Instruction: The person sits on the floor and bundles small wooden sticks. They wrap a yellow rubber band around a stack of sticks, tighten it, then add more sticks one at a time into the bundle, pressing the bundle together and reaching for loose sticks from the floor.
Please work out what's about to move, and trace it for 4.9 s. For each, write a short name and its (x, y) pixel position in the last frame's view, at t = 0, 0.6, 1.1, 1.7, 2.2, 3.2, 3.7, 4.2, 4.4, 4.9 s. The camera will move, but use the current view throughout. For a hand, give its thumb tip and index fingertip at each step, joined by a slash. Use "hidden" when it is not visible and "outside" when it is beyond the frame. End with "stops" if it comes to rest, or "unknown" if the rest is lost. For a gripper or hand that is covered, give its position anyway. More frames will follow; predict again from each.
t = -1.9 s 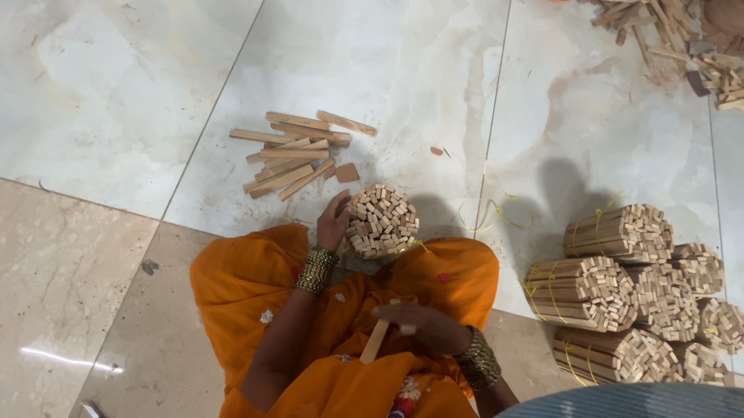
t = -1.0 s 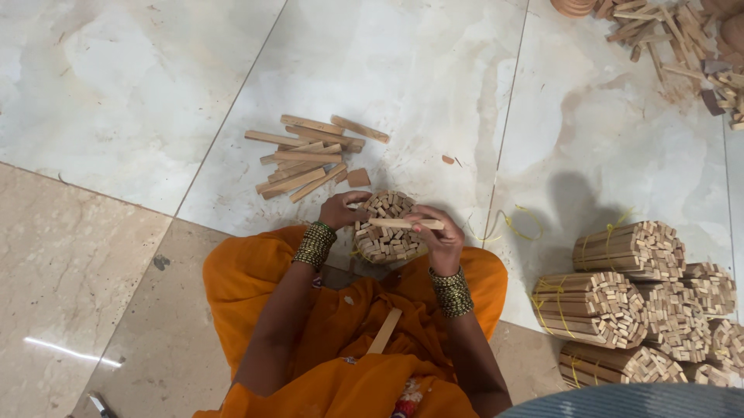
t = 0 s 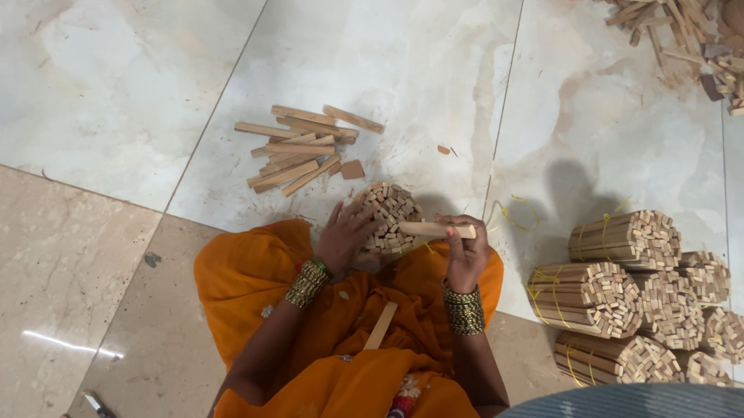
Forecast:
flat wooden stick: (437, 230) (398, 222) (399, 222) (373, 246) (374, 240) hidden hidden hidden hidden hidden
flat wooden stick: (380, 327) (380, 327) (380, 327) (380, 327) (380, 327) (380, 327) (373, 333) (356, 326) (387, 299) (423, 236)
left hand: (374, 251)/(377, 217) (355, 251)/(369, 230) (359, 251)/(371, 229) (360, 252)/(367, 233) (359, 257)/(369, 233) (330, 226)/(315, 205) (390, 317)/(390, 305) (378, 315)/(383, 302) (381, 293)/(382, 278) (375, 216)/(397, 201)
right hand: (449, 227)/(453, 220) (412, 221)/(414, 215) (413, 215)/(416, 213) (377, 236)/(377, 232) (375, 225)/(375, 224) (347, 215)/(366, 160) (399, 217)/(405, 187) (373, 338)/(363, 313) (379, 305)/(385, 282) (440, 243)/(447, 235)

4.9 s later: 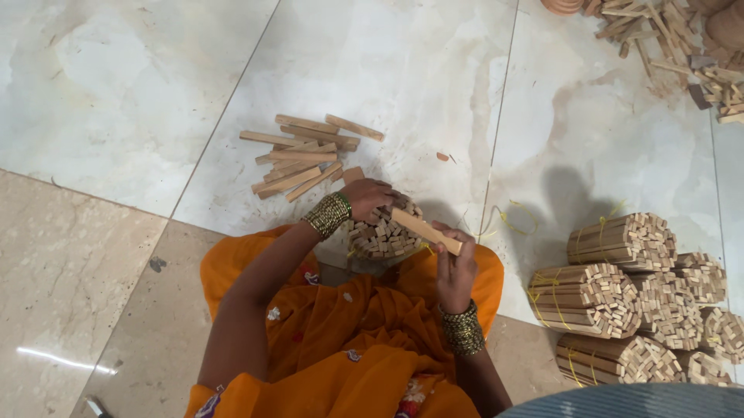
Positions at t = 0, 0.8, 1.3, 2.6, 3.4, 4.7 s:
flat wooden stick: (425, 231) (406, 234) (401, 228) (390, 234) (388, 206) (397, 238)
left hand: (377, 219)/(398, 204) (376, 228)/(371, 180) (372, 218)/(365, 192) (373, 218)/(362, 196) stops
right hand: (442, 241)/(448, 233) (420, 241)/(423, 233) (414, 236)/(417, 230) (397, 243)/(402, 234) (388, 198)/(389, 192) (405, 229)/(398, 241)

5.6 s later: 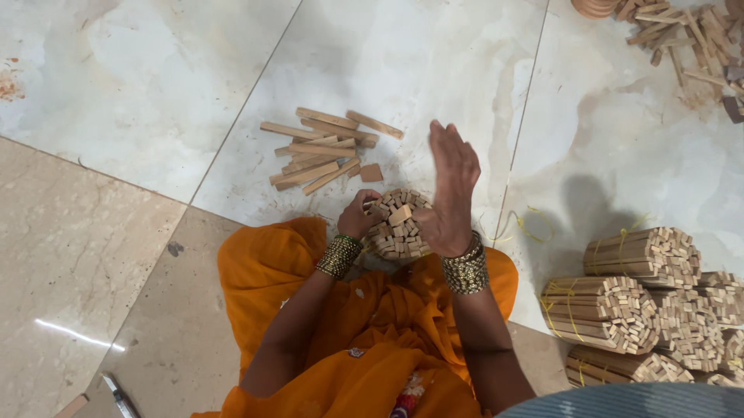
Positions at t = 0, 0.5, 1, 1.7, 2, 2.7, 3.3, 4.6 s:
thin wooden stick: (331, 176) (331, 176) (334, 177) (348, 170) (424, 215) (448, 223) (453, 224) (485, 228)
left hand: (385, 211)/(378, 193) (349, 203)/(344, 190) (323, 190)/(317, 182) (353, 197)/(346, 185) (393, 229)/(403, 210) (399, 218)/(380, 193) (407, 221)/(416, 189) (429, 237)/(417, 191)
right hand: (418, 210)/(432, 143) (365, 213)/(383, 174) (369, 230)/(383, 197) (440, 198)/(443, 180) (445, 204)/(445, 184) (471, 209)/(462, 209) (473, 209)/(463, 207) (517, 218)/(505, 218)

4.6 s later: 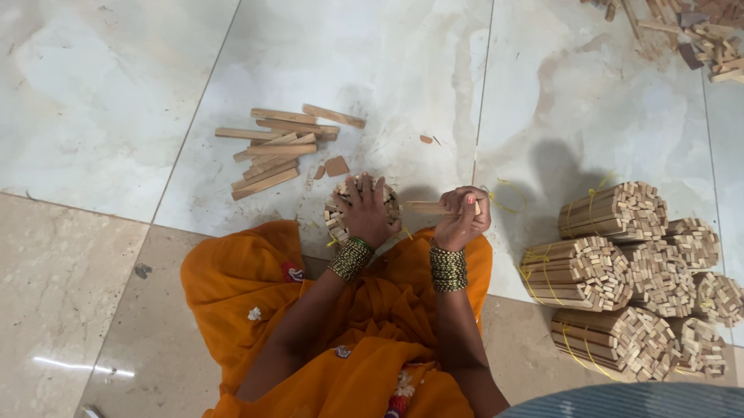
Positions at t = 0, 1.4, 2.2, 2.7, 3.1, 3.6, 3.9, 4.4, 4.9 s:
thin wooden stick: (444, 208) (415, 210) (400, 186) (382, 177) (379, 173) (382, 176) (394, 172) (383, 184) (399, 176)
left hand: (398, 223)/(379, 179) (359, 186)/(358, 166) (354, 212)/(342, 192) (359, 228)/(332, 200) (358, 227)/(335, 201) (358, 226)/(336, 199) (355, 190)/(348, 169) (366, 186)/(360, 165) (358, 213)/(352, 189)
right hand: (473, 194)/(462, 195) (432, 185)/(426, 183) (427, 157)/(416, 162) (422, 132)/(408, 136) (403, 131)/(392, 142) (400, 135)/(390, 145) (412, 136)/(402, 144) (385, 152)/(378, 160) (431, 148)/(421, 149)

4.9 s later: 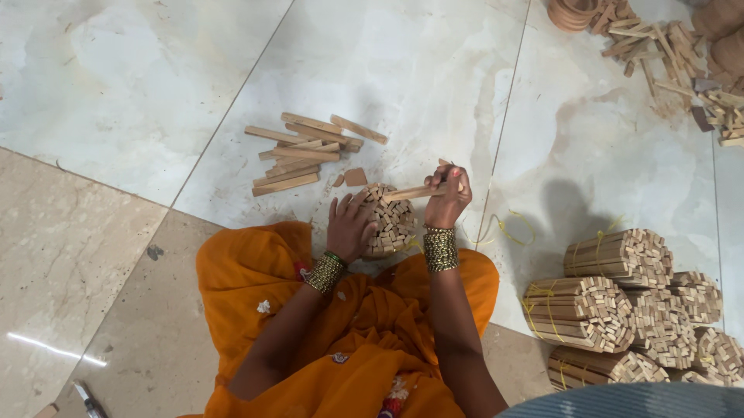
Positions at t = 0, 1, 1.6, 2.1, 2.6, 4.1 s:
thin wooden stick: (421, 192) (393, 189) (399, 187) (394, 188) (385, 184) (430, 205)
left hand: (375, 223)/(372, 199) (370, 227)/(370, 218) (372, 225)/(371, 217) (374, 227)/(376, 208) (373, 226)/(374, 208) (401, 194)/(390, 175)
right hand: (456, 169)/(446, 169) (405, 157)/(394, 170) (425, 150)/(414, 163) (403, 158)/(394, 161) (384, 152)/(376, 154) (454, 175)/(444, 175)

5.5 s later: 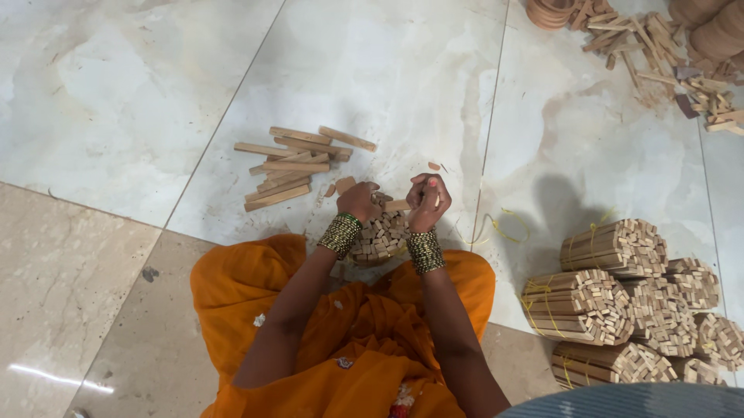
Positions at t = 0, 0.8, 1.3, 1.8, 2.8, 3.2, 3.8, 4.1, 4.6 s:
thin wooden stick: (410, 204) (398, 204) (370, 234) (383, 202) hidden hidden hidden hidden hidden
light wooden stick: (278, 199) (278, 199) (278, 199) (278, 199) (278, 199) (274, 199) (281, 212) (298, 204) (394, 222)
left hand: (385, 207)/(379, 185) (379, 205)/(380, 185) (378, 204)/(380, 186) (376, 202)/(377, 185) (360, 181)/(356, 161) (288, 198)/(277, 176) (285, 205)/(276, 199) (298, 195)/(290, 191) (382, 219)/(388, 212)
right hand: (434, 178)/(414, 183) (421, 183)/(404, 186) (378, 239)/(366, 234) (392, 191)/(378, 194) (372, 169)/(387, 132) (352, 200)/(364, 165) (426, 173)/(421, 159) (429, 191)/(432, 173) (401, 195)/(390, 188)

